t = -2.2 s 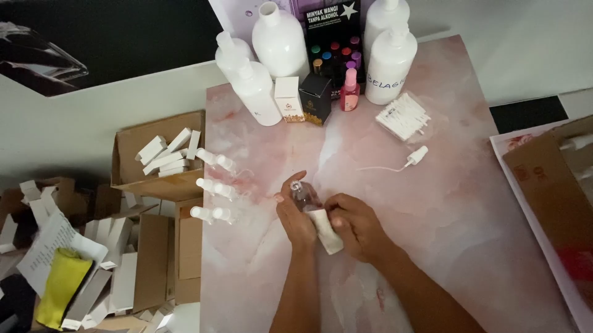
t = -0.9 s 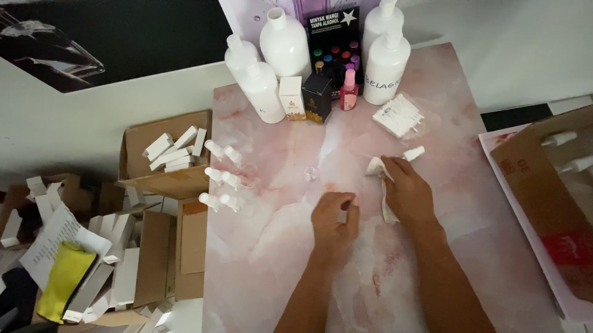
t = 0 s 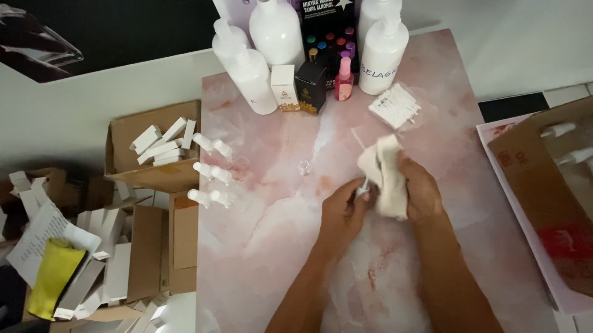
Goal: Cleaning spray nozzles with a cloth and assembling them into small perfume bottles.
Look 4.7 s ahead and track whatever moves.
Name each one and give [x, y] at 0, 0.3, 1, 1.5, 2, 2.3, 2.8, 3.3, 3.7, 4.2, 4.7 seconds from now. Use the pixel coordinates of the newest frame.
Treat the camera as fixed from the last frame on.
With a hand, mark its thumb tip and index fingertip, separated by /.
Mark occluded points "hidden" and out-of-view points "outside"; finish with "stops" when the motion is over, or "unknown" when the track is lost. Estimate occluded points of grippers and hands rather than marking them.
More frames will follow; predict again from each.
white spray nozzle with dip tube: [363, 189] [355, 189] [338, 189] [340, 189] [348, 182] [353, 184] [355, 183] [361, 187] [358, 186] [360, 190] [350, 191]
cream cleaning cloth: [386, 176] [377, 169] [371, 176] [359, 166] [362, 168] [357, 170] [357, 173] [368, 168] [365, 168] [375, 169] [375, 181]
left hand: [367, 198]/[368, 185] [351, 194]/[364, 183] [348, 187]/[353, 185] [352, 182]/[356, 181] [347, 186]/[358, 181] [353, 182]/[369, 185] [356, 182]/[366, 194] [357, 184]/[366, 194] [355, 185]/[366, 191] [359, 187]/[368, 191] [363, 192]/[362, 189]
right hand: [398, 153]/[378, 157] [410, 150]/[380, 146] [376, 166]/[386, 147] [347, 204]/[344, 188] [394, 158]/[373, 158] [356, 182]/[353, 175] [360, 179]/[358, 180] [376, 167]/[374, 170] [367, 169]/[364, 169] [385, 162]/[384, 168] [390, 178]/[388, 185]

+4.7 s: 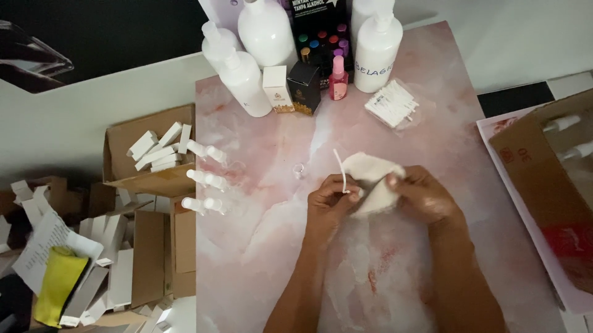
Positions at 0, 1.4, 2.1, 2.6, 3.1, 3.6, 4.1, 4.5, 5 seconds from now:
white spray nozzle with dip tube: [347, 191] [342, 179] [353, 184] [353, 185] [341, 180] [345, 182] [346, 184] [345, 178] [350, 182]
cream cleaning cloth: [372, 181] [361, 183] [363, 180] [367, 189] [358, 180] [363, 189] [359, 187] [365, 180] [361, 182]
left hand: [360, 193]/[359, 190] [344, 186]/[342, 167] [354, 191]/[351, 181] [356, 197]/[353, 185] [345, 186]/[341, 172] [353, 187]/[346, 174] [357, 189]/[344, 180] [345, 183]/[342, 172] [353, 188]/[351, 178]
right hand: [388, 178]/[386, 186] [351, 188]/[349, 183] [355, 182]/[352, 178] [360, 187]/[358, 182] [350, 182]/[347, 178] [350, 187]/[349, 190] [349, 194]/[350, 194] [357, 188]/[354, 187] [350, 192]/[353, 190]

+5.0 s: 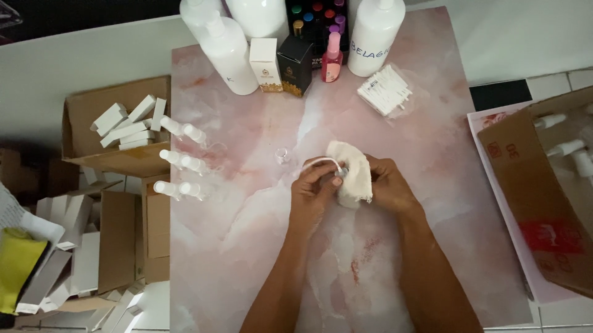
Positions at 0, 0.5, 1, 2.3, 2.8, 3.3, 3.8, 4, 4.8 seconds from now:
left hand: [343, 179]/[342, 168] [346, 180]/[342, 170] [347, 180]/[343, 167] [336, 174]/[332, 168] [336, 175]/[335, 170] [353, 186]/[345, 173] [342, 180]/[342, 169] stops
right hand: [340, 182]/[343, 180] [342, 191]/[348, 187] [335, 191]/[343, 184] [351, 188]/[335, 167] [340, 185]/[337, 176] [347, 176]/[349, 157] [349, 179]/[346, 169] [353, 176]/[348, 169] [337, 185]/[336, 175]

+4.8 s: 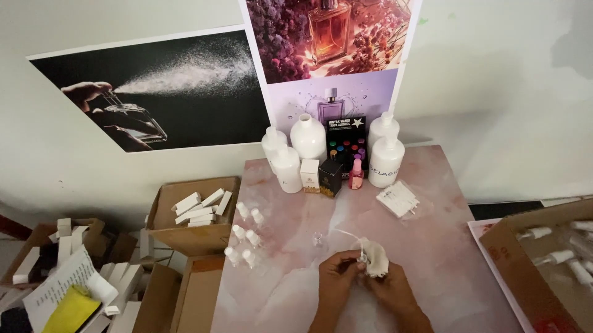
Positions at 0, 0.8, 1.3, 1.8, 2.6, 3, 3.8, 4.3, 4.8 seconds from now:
white spray nozzle with dip tube: [361, 259] [361, 256] [361, 256] [356, 260] [354, 257] [357, 259] [398, 238] [342, 215] [336, 220]
left hand: [363, 265]/[362, 253] [364, 262]/[360, 252] [360, 259]/[362, 250] [365, 263]/[358, 261] [361, 260]/[358, 258] [361, 261]/[355, 255] [319, 272]/[312, 254] [326, 251]/[308, 233] [324, 250]/[315, 235]
right hand: [360, 273]/[359, 265] [368, 272]/[370, 269] [372, 274]/[372, 264] [367, 274]/[374, 270] [369, 270]/[369, 258] [392, 249]/[406, 243] [403, 243]/[406, 234] [344, 219]/[346, 206] [338, 223]/[336, 211]

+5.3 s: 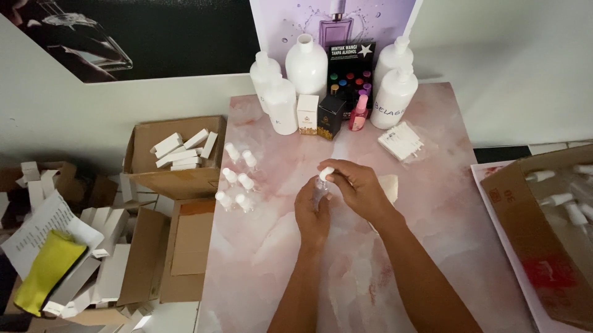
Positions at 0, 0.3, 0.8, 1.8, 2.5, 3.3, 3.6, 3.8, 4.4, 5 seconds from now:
small clear perfume bottle: [321, 191] [323, 192] [323, 190] [327, 196] [332, 199] [334, 202] stops
white spray nozzle with dip tube: [326, 173] [324, 177] [319, 176] [330, 185] [335, 188] [339, 190] [338, 192] [338, 191] [336, 193] [334, 196]
left hand: [328, 190]/[322, 174] [329, 191]/[323, 175] [329, 193]/[325, 176] [337, 198]/[330, 182] [340, 195]/[335, 182] [343, 198]/[341, 184] [337, 198]/[337, 187] [343, 206]/[342, 186] [342, 199]/[335, 188] [344, 201]/[336, 192]
right hand: [330, 175]/[320, 165] [327, 177]/[317, 170] [325, 177]/[317, 161] [320, 189]/[327, 179] [329, 191]/[334, 183] [327, 193]/[328, 185] [326, 194]/[329, 186] [329, 193]/[331, 186] [330, 194]/[333, 186] [331, 193]/[337, 190]

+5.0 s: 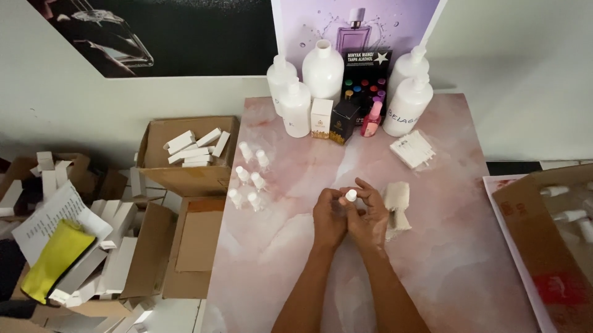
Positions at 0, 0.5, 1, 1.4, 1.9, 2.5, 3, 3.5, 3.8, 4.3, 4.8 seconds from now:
small clear perfume bottle: [347, 206] [333, 204] [324, 202] [324, 208] [259, 261] [229, 235] [223, 230] stops
white spray nozzle with dip tube: [351, 195] [334, 192] [324, 189] [325, 196] [257, 252] [223, 227] [215, 226] stops
clear spray bottle with white cap: [588, 234] [588, 234] [588, 234] [588, 234] [588, 234] [588, 234] [588, 234] [588, 234] [588, 234] outside outside
left hand: [353, 205]/[345, 196] [339, 209]/[333, 188] [335, 206]/[325, 185] [335, 208]/[326, 192] [277, 256]/[272, 241] [248, 235]/[235, 222] [248, 242]/[225, 225] [326, 264]/[332, 254] [449, 241]/[456, 238] outside/[589, 261] outside
right hand: [341, 196]/[347, 194] [354, 203]/[344, 189] [336, 205]/[332, 187] [333, 207]/[332, 193] [286, 263]/[282, 239] [254, 257]/[246, 229] [254, 259]/[251, 231] [338, 261]/[332, 243] [461, 244]/[453, 225] [583, 255]/[580, 218] outside

